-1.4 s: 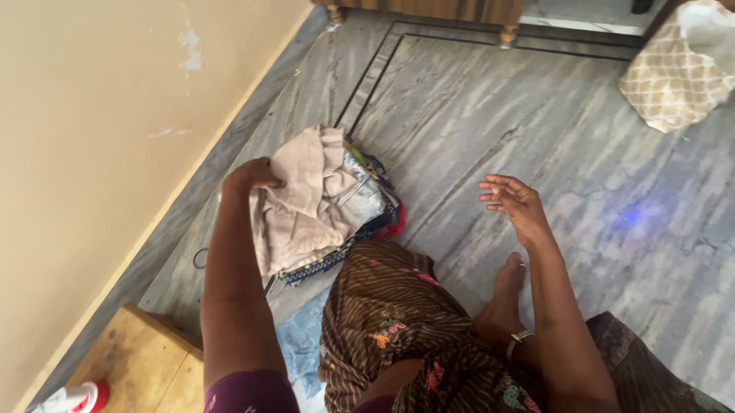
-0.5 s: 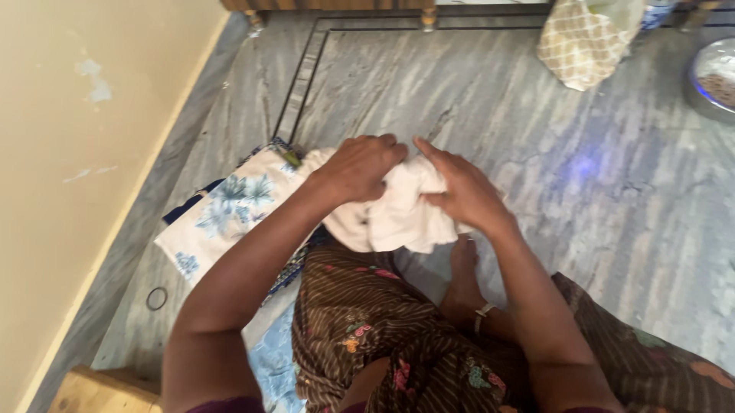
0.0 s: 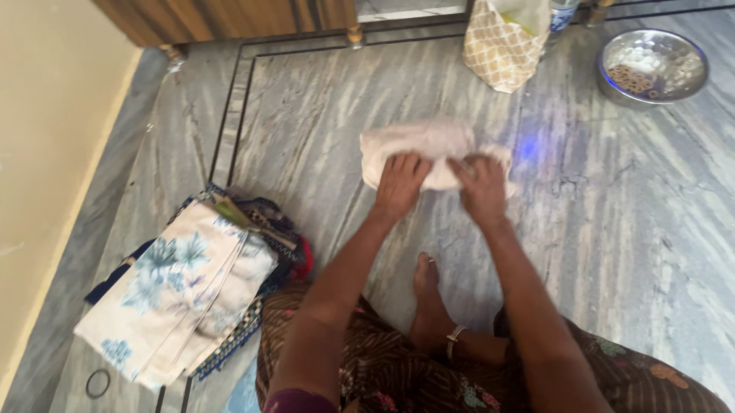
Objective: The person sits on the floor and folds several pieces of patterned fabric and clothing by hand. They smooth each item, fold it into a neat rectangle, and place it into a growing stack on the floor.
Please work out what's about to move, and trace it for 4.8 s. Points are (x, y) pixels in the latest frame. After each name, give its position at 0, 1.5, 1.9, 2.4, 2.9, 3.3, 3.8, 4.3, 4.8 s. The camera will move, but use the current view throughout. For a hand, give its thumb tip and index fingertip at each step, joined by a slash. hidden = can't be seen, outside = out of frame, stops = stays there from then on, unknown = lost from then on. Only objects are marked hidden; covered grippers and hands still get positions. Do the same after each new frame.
plain beige cloth: (434, 151) (404, 264) stops
cream cloth with blue flowers: (172, 287) (172, 287) (172, 287) (185, 293) (263, 277) (265, 302) (286, 298) (321, 254) (411, 213)
left hand: (416, 179)/(427, 165) (277, 269)/(230, 248) (273, 269)/(244, 244) (201, 264)/(187, 251) (264, 270)/(266, 253) (324, 310)/(329, 287) (351, 352)/(351, 325) (274, 285)/(266, 275) (270, 275)/(240, 258)
right hand: (470, 184)/(451, 161) (459, 190)/(449, 181) (459, 187)/(450, 182) (446, 194)/(436, 190) (341, 268)/(344, 243) (357, 274)/(349, 261) (379, 248)/(365, 260) (381, 207)/(385, 162) (476, 219)/(503, 193)

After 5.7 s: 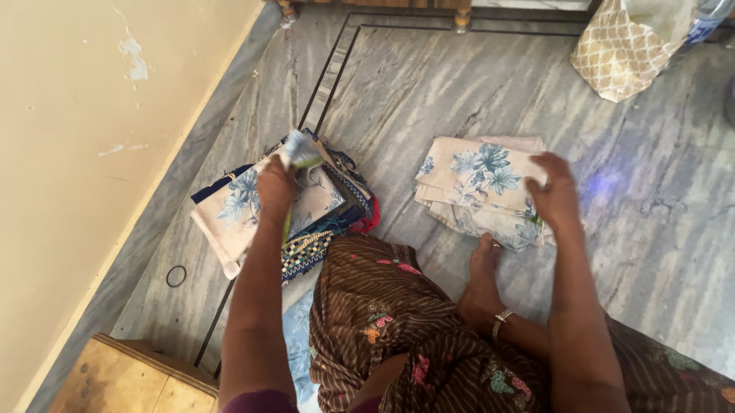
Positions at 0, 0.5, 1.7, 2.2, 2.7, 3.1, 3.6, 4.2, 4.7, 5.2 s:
cream cloth with blue flowers: (255, 204) (428, 186) (529, 129) (474, 169) (492, 186) stops
navy and teal patterned cloth: (339, 212) (339, 212) (339, 212) (339, 212) (339, 212) (339, 212) (284, 215) (289, 206) (288, 219) (299, 186)
left hand: (294, 166)/(279, 163) (383, 161)/(387, 143) (498, 158)/(529, 129) (476, 222)/(482, 197) (374, 202)/(358, 174) (255, 226)/(219, 217) (243, 219)/(236, 221) (263, 178)/(249, 176) (241, 216)/(234, 214) (269, 157)/(249, 146)
right hand: (527, 181)/(532, 158) (456, 195)/(483, 167) (582, 152)/(585, 111) (534, 199)/(547, 170) (513, 216)/(522, 190) (508, 219)/(513, 198) (477, 203)/(475, 179) (484, 245)/(474, 218) (480, 224)/(473, 208) (465, 218)/(457, 204)

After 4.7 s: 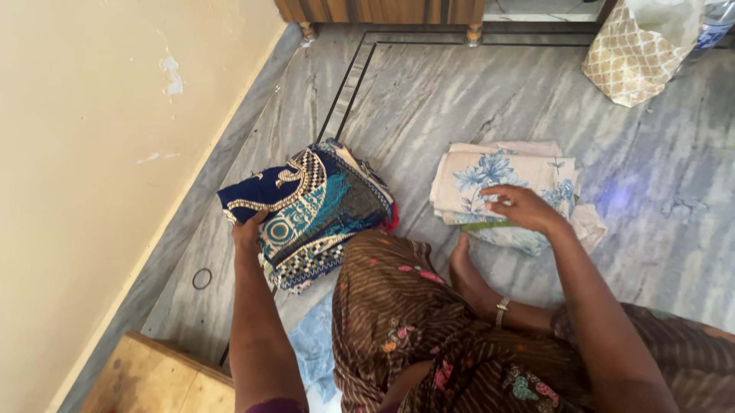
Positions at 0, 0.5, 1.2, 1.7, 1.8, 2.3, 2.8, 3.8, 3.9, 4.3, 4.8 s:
navy and teal patterned cloth: (308, 212) (322, 173) (580, 96) (508, 174) stops
red polka-dot garment: (394, 217) (394, 217) (394, 217) (394, 217) (394, 217) (394, 217) (394, 217) (335, 159) (367, 150) (506, 176) (515, 154)
left hand: (265, 210)/(258, 210) (293, 151)/(276, 142) (500, 60)/(491, 35) (471, 191)/(458, 160) (480, 198)/(477, 166) (467, 213)/(466, 185) (294, 215)/(258, 208) (353, 154)/(336, 141) (389, 150)/(379, 132) (485, 143)/(474, 112) (475, 141)/(462, 125)
right hand: (488, 207)/(481, 194) (473, 204)/(466, 192) (603, 159)/(639, 125) (567, 206)/(589, 199) (558, 178)/(583, 169) (513, 202)/(523, 176) (526, 205)/(532, 186) (489, 186)/(500, 156) (478, 184)/(500, 148) (545, 171)/(547, 161) (562, 134)/(589, 106)

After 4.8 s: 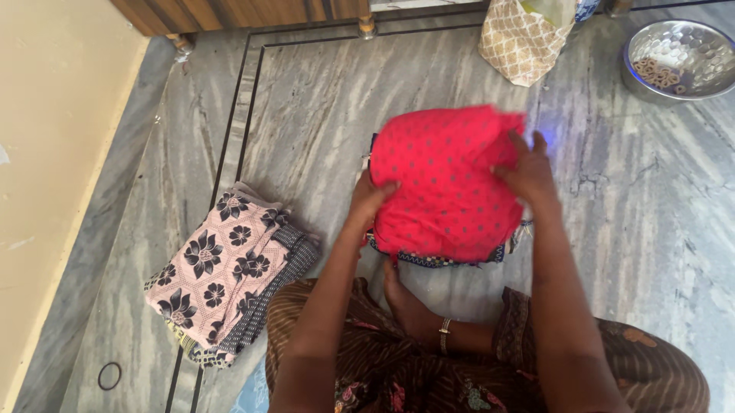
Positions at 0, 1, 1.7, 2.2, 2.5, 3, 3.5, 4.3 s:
red polka-dot garment: (446, 184) (446, 236) stops
pink cloth with black flowers: (224, 270) (224, 270) (224, 270) (234, 282) (236, 273) (228, 267) (247, 263) (242, 267)
left hand: (398, 182)/(382, 161) (339, 235)/(330, 215) (214, 338)/(193, 333) (206, 334)/(189, 341) (208, 313)/(186, 331) (191, 300)/(188, 300) (202, 249)/(178, 248) (203, 287)/(175, 297)
right hand: (489, 160)/(510, 124) (457, 222)/(456, 192) (457, 234)/(458, 203) (447, 251)/(443, 227) (390, 257)/(379, 252) (365, 254)/(360, 256) (488, 205)/(484, 191) (455, 224)/(448, 213)

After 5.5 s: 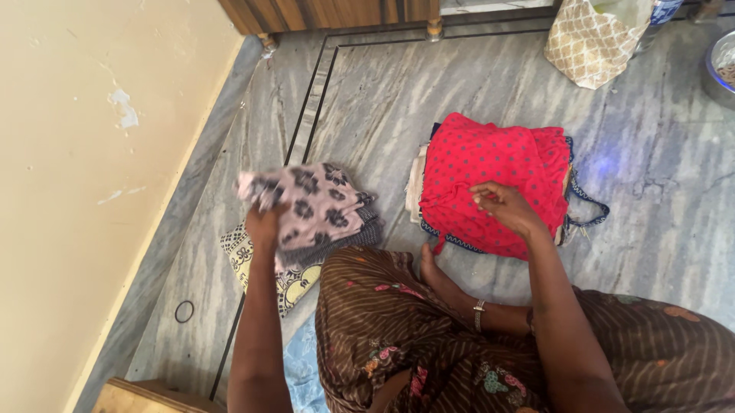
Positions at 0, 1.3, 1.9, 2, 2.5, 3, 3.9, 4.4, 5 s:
pink cloth with black flowers: (310, 209) (506, 157) (483, 176) stops
yellow patterned cloth with lettering: (276, 273) (276, 273) (276, 273) (276, 273) (275, 248) (276, 240) (288, 167) (489, 113) (487, 158)
left hand: (285, 206)/(273, 200) (472, 168)/(468, 152) (436, 195)/(435, 170) (412, 187)/(412, 172) (278, 270)/(235, 272) (264, 273)/(272, 268) (264, 125)/(272, 117) (386, 116)/(395, 110) (393, 166)/(396, 163)
right hand: (475, 201)/(471, 192) (487, 183)/(501, 157) (458, 221)/(461, 190) (465, 217)/(464, 190) (457, 207)/(462, 193) (449, 217)/(448, 192) (452, 177)/(447, 167) (581, 159)/(596, 124) (556, 182)/(566, 168)

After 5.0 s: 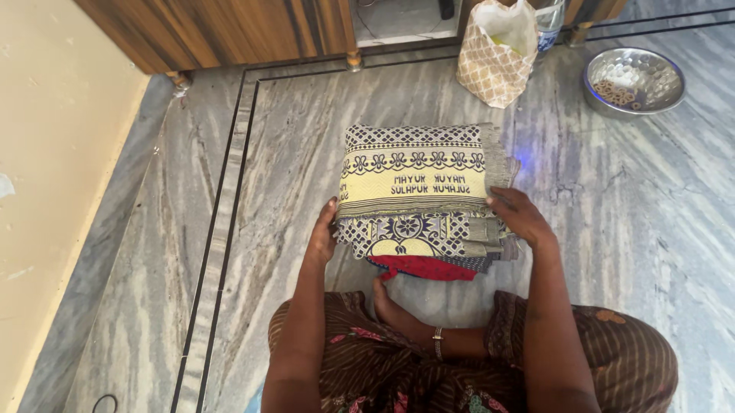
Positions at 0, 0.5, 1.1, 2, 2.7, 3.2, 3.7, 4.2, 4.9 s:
red polka-dot garment: (423, 267) (423, 267) (467, 284) (501, 211) stops
yellow patterned cloth with lettering: (419, 193) (398, 200) (458, 204) (615, 236) (625, 245) (727, 228) (598, 205) (296, 252) (321, 258)
left hand: (332, 205)/(336, 200) (315, 202)/(341, 203) (376, 221)/(387, 225) (413, 263)/(418, 257) (391, 269)/(402, 266) (411, 289)/(424, 281) (381, 271)/(399, 265) (264, 291)/(284, 272) (284, 290)/(281, 286)
right hand: (486, 205)/(493, 190) (399, 188)/(413, 164) (451, 198)/(463, 171) (513, 249)/(524, 198) (533, 242)/(549, 207) outside (623, 162)/(678, 115) (411, 219)/(392, 203) (336, 314)/(308, 281)

